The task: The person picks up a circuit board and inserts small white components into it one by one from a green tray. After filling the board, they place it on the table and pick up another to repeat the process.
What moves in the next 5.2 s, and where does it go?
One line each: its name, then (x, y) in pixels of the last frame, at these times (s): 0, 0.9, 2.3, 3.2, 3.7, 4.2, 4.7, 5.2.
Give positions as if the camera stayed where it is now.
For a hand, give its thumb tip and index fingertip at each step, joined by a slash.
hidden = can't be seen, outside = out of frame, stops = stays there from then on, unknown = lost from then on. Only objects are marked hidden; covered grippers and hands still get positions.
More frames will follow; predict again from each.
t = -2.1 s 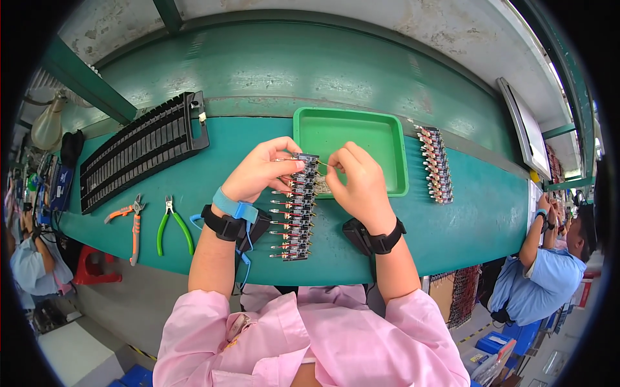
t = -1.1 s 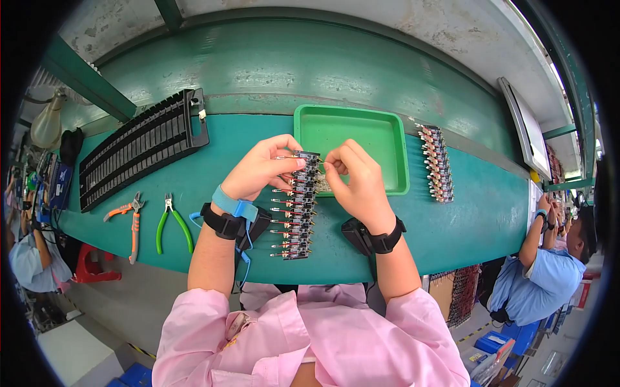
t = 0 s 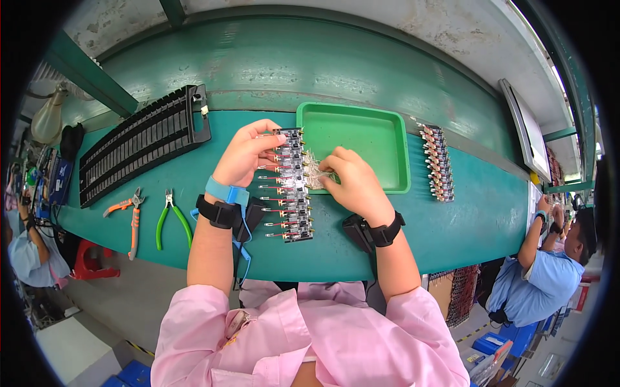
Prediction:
long black circuit board strip: (293, 185) (300, 198) (302, 203) stops
left hand: (284, 136)/(282, 138) (301, 150)/(298, 151) stops
right hand: (329, 174)/(329, 167) (329, 164)/(330, 163) (331, 158)/(332, 156) (330, 165)/(329, 163) (329, 164)/(329, 162) (329, 166)/(329, 163) (334, 162)/(335, 159) (335, 158)/(338, 155)

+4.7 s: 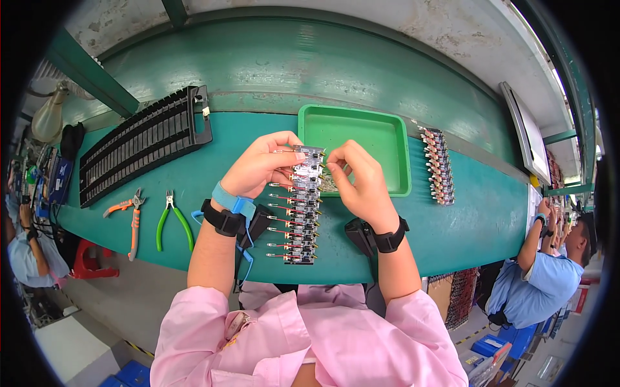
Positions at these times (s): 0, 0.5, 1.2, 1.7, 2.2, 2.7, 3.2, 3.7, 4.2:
long black circuit board strip: (303, 205) (303, 206) (304, 199) (304, 200) (304, 200) (306, 197) (318, 198) (311, 183) (311, 188)
left hand: (305, 154)/(301, 155) (302, 155)/(301, 155) (298, 147)/(296, 149) (299, 147)/(297, 150) (299, 148)/(295, 150) (300, 144)/(298, 147) (314, 150)/(313, 149) (302, 136)/(301, 135) (304, 140)/(304, 140)

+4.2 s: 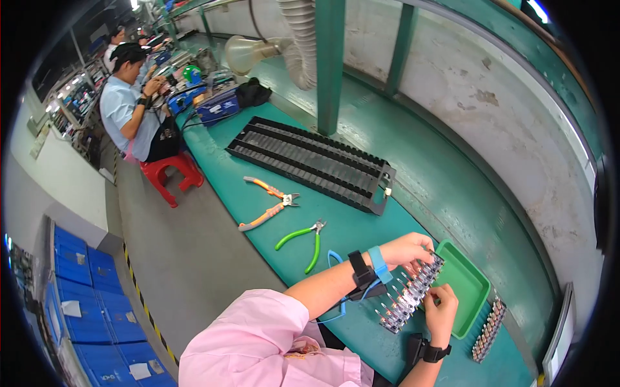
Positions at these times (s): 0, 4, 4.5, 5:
left hand: (432, 258)/(431, 257) (428, 258)/(425, 257) (426, 250)/(422, 249) (425, 246)/(422, 245)

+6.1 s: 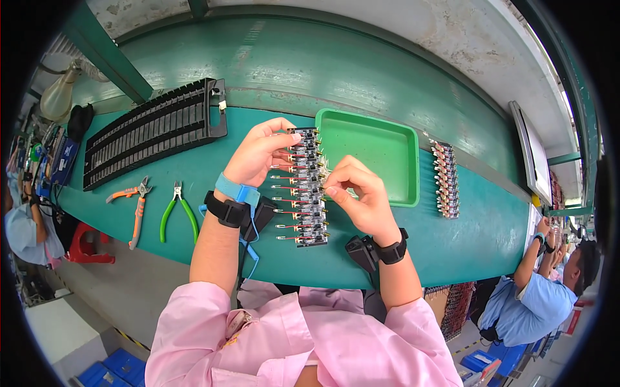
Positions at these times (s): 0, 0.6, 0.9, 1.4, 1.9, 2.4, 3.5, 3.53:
right hand: (328, 190)/(328, 189) (328, 190)/(329, 189) (329, 191)/(331, 190) (335, 185)/(336, 185) (341, 182)/(340, 176) (338, 184)/(337, 180) stops

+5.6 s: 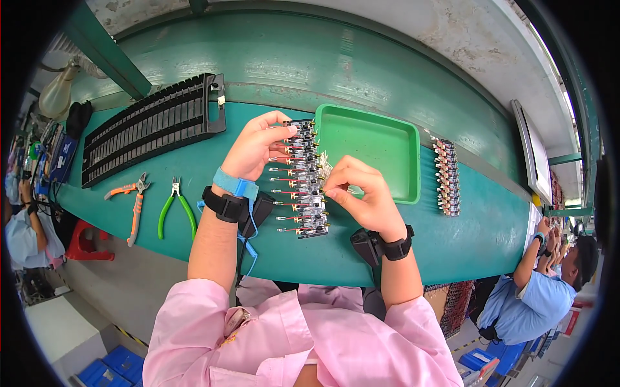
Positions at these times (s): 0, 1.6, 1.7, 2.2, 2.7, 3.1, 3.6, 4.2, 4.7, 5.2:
right hand: (330, 193)/(330, 191) (340, 178)/(338, 176) (342, 178)/(338, 176) (345, 179)/(342, 173) (342, 179)/(341, 175) (346, 180)/(346, 176) (335, 190)/(336, 186) (337, 193)/(338, 189) stops

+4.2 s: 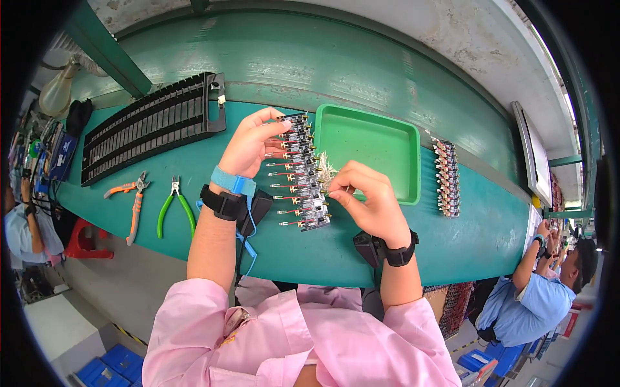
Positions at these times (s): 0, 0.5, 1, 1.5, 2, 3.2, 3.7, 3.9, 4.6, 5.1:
right hand: (336, 193)/(337, 189) (335, 193)/(336, 190) (339, 193)/(340, 191) (339, 194)/(340, 190) (336, 189)/(336, 185) (338, 182)/(338, 179) (340, 180)/(341, 178) (335, 186)/(335, 183) (340, 185)/(343, 182) (345, 199)/(346, 196)

